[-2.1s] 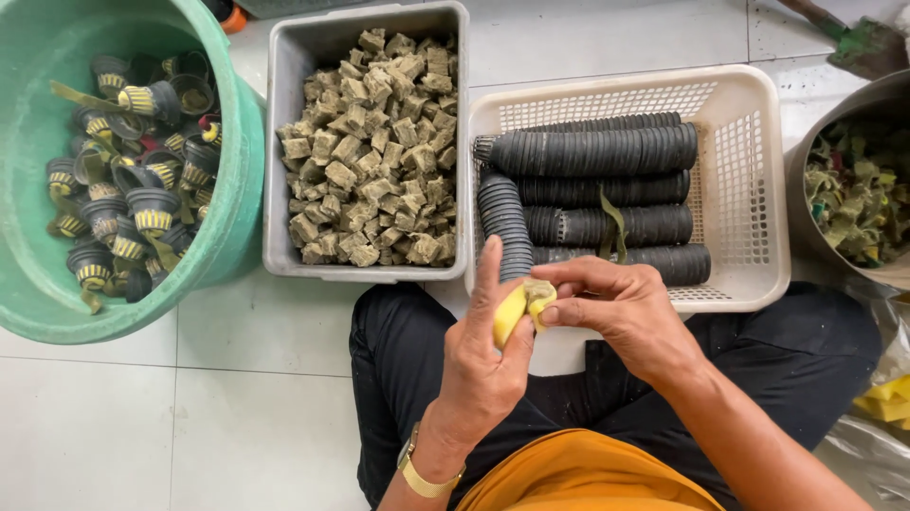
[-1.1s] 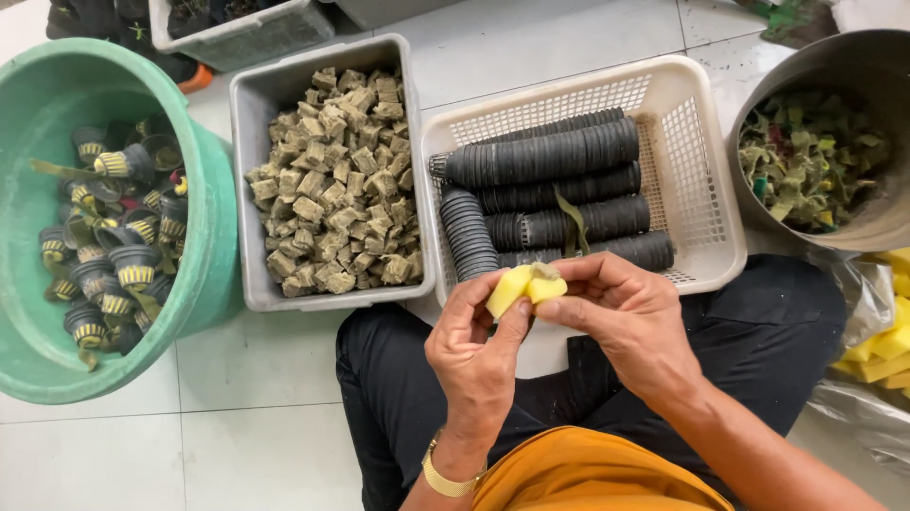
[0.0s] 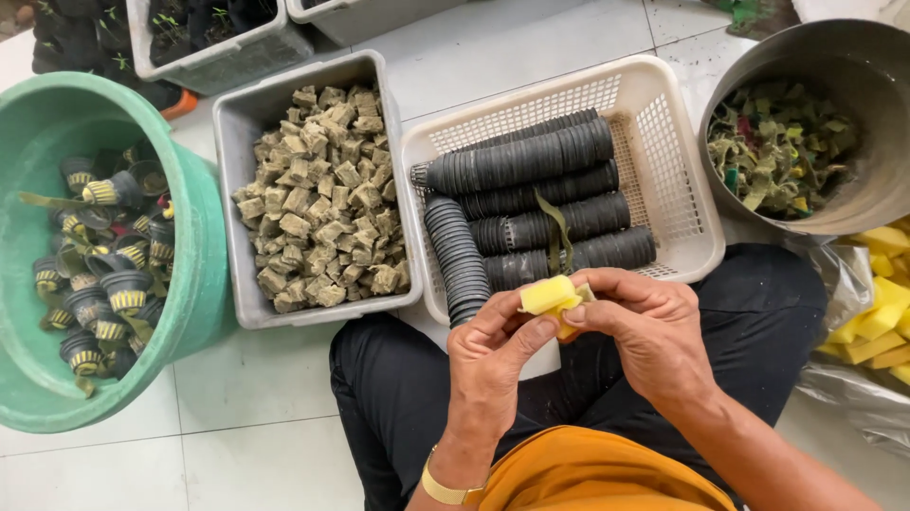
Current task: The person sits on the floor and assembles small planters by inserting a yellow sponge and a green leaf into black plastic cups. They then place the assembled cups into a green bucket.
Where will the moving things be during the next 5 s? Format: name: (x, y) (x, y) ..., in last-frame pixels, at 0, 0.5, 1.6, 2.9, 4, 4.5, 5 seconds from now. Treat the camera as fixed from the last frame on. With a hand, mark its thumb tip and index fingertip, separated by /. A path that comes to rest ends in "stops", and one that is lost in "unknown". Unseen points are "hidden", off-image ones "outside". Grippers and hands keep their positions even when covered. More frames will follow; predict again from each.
yellow sponge wrapped around a rockwool cube and wick: (555, 297) (588, 314) (584, 338) (572, 362) (578, 330) (548, 338) (564, 336)
black plastic net cup: hidden hidden hidden hidden (506, 349) (541, 357) (550, 346)
left hand: (553, 323)/(546, 290) (582, 334)/(584, 316) (579, 364)/(569, 299) (561, 378)/(556, 339) (482, 357)/(474, 339) (518, 355)/(514, 335) (532, 347)/(530, 331)
right hand: (580, 308)/(571, 282) (604, 297)/(589, 283) (607, 344)/(588, 306) (602, 374)/(588, 360) (590, 349)/(586, 318) (566, 356)/(559, 327) (578, 355)/(571, 324)

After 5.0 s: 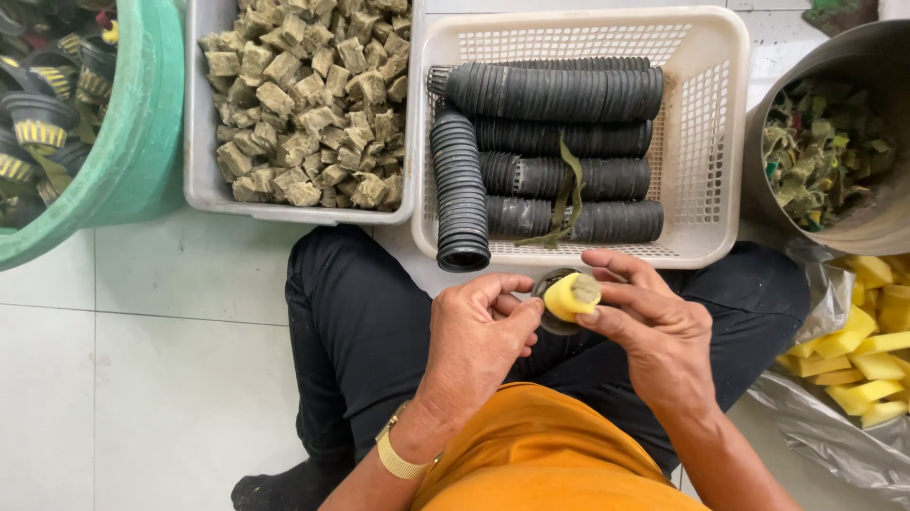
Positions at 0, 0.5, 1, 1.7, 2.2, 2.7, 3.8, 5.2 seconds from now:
yellow sponge wrapped around a rockwool cube and wick: (573, 295) (586, 308) (607, 293) (654, 274) (697, 290) (691, 284) (629, 308) (671, 267)
black plastic net cup: (556, 304) (559, 290) (572, 285) (607, 279) (507, 307) (578, 346) (582, 296) (633, 282)
left hand: (538, 302)/(535, 283) (536, 296)/(530, 279) (548, 298)/(544, 277) (543, 269)/(553, 248) (495, 273)/(523, 252) (585, 298)/(599, 314) (558, 254)/(576, 267) (560, 286)/(581, 263)
right hand: (584, 319)/(584, 284) (603, 325)/(607, 288) (618, 319)/(627, 279) (664, 293)/(671, 260) (713, 315)/(710, 267) (703, 302)/(712, 275) (631, 329)/(653, 289) (674, 288)/(656, 261)

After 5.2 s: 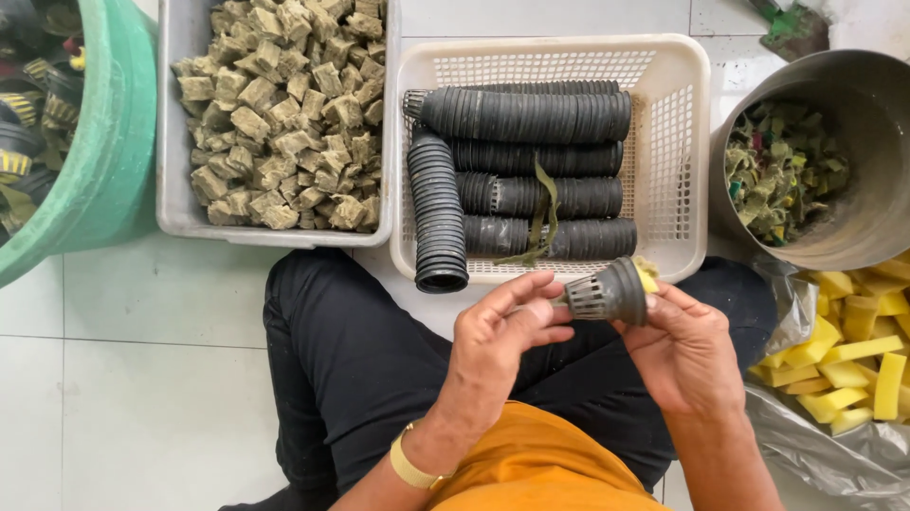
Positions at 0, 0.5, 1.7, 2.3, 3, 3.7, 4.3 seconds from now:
yellow sponge wrapped around a rockwool cube and wick: (644, 278) (644, 279) (591, 312) (589, 324) (575, 330) (550, 322) (560, 319)
black plastic net cup: (609, 294) (607, 294) (607, 310) (609, 322) (584, 333) (555, 327) (566, 323)
left hand: (537, 300)/(558, 277) (551, 317)/(551, 310) (569, 339)/(563, 306) (586, 351)/(581, 309) (574, 345)/(578, 294) (552, 335)/(550, 287) (560, 344)/(558, 289)
right hand: (649, 298)/(631, 272) (648, 297)/(632, 279) (627, 314)/(606, 291) (616, 331)/(606, 315) (593, 338)/(590, 319) (588, 351)/(586, 325) (582, 371)/(595, 314)

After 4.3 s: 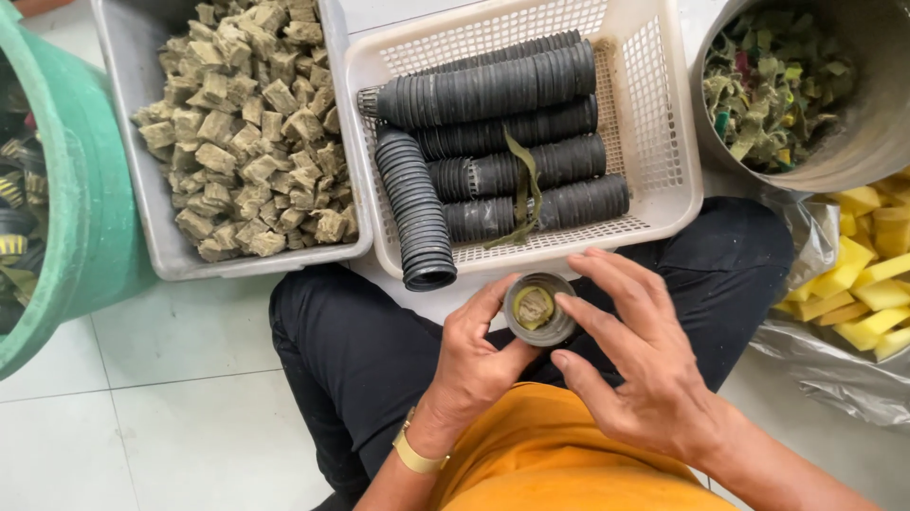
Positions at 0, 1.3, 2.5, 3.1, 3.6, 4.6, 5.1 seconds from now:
yellow sponge wrapped around a rockwool cube and wick: (533, 307) (571, 287) (550, 342) (553, 351) (535, 340) (556, 338) (226, 294)
black plastic net cup: (540, 309) (583, 274) (555, 348) (552, 361) (542, 344) (564, 333) (214, 280)
left hand: (538, 331)/(526, 276) (537, 310)/(537, 298) (557, 363)/(562, 305) (559, 385)/(566, 349) (548, 368)/(554, 315) (561, 370)/(555, 331) (245, 292)/(254, 281)
right hand: (558, 359)/(561, 300) (617, 286)/(591, 285) (542, 414)/(537, 355) (544, 425)/(544, 370) (549, 385)/(542, 328) (577, 337)/(578, 337) (648, 258)/(634, 269)

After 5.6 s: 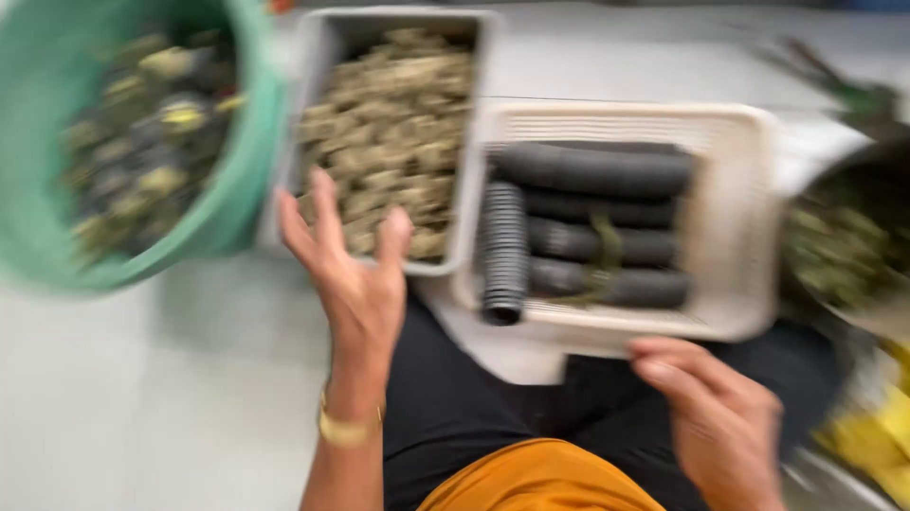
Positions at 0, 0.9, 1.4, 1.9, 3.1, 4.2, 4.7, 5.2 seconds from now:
flat green leaf-like strip: hidden hidden hidden hidden hidden (856, 267) (785, 332) (692, 354)
long curled green leaf-like strip: (606, 255) (606, 255) (606, 255) (606, 255) (642, 258) (607, 244) stops
left hand: (392, 222)/(313, 185) (544, 332)/(527, 272) (507, 312)/(529, 272) (490, 303)/(521, 260) (666, 302)/(664, 301) (639, 335)/(636, 308) (741, 311)/(747, 309) (676, 352)/(680, 350)

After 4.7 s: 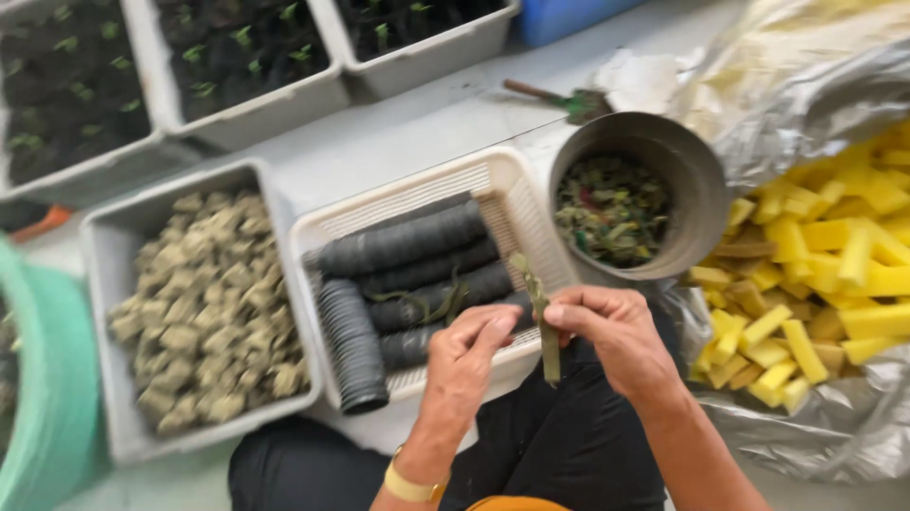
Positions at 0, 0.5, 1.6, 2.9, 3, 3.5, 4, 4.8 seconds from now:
round metal pot of green strips: (637, 196) (637, 196) (637, 196) (658, 165) (636, 177) (447, 298) (423, 309) (423, 309)
flat green leaf-like strip: (543, 319) (476, 375) (477, 400) (379, 387) (376, 387) (400, 364) (432, 362) (444, 399)
left hand: (500, 321)/(511, 316) (469, 378)/(476, 373) (477, 390)/(481, 384) (372, 394)/(376, 381) (369, 391)/(375, 378) (379, 352)/(380, 336) (413, 353)/(415, 341) (425, 373)/(431, 357)
right hand: (557, 308)/(550, 305) (487, 380)/(485, 353) (491, 379)/(489, 368) (703, 237)/(715, 216) (692, 249)/(702, 230) (519, 317)/(531, 275) (457, 366)/(456, 343) (434, 373)/(431, 354)

